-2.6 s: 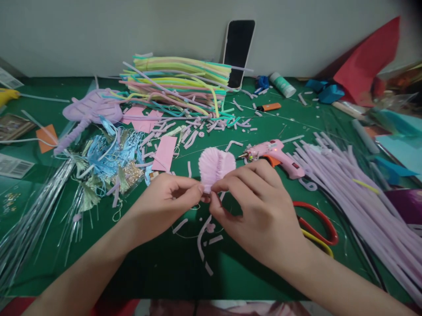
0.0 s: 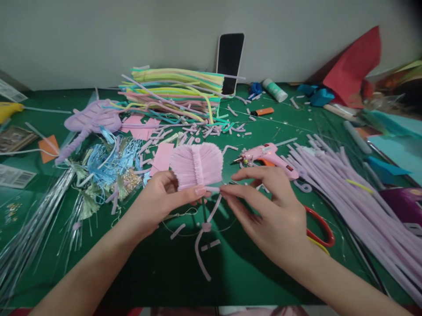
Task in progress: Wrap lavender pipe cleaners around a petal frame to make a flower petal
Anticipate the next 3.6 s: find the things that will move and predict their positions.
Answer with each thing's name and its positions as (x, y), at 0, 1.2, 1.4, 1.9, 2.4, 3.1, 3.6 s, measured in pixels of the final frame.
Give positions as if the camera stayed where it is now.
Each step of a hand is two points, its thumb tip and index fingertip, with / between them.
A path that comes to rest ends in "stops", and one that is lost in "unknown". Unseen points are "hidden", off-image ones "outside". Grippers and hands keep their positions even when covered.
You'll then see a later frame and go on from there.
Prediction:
lavender pipe cleaner petal on wire stem: (196, 167) (194, 169) (195, 169) (183, 175) (189, 190) (209, 157) (209, 162)
left hand: (207, 190)/(204, 191) (207, 196)/(208, 189) (207, 198)/(210, 193) (182, 204)/(181, 204) (196, 205)/(196, 203) (206, 178)/(199, 184) (208, 181)/(199, 190)
right hand: (233, 192)/(223, 192) (225, 179)/(224, 191) (223, 182)/(222, 197) (198, 187)/(192, 171) (183, 207)/(175, 193) (208, 175)/(213, 166) (200, 182)/(208, 186)

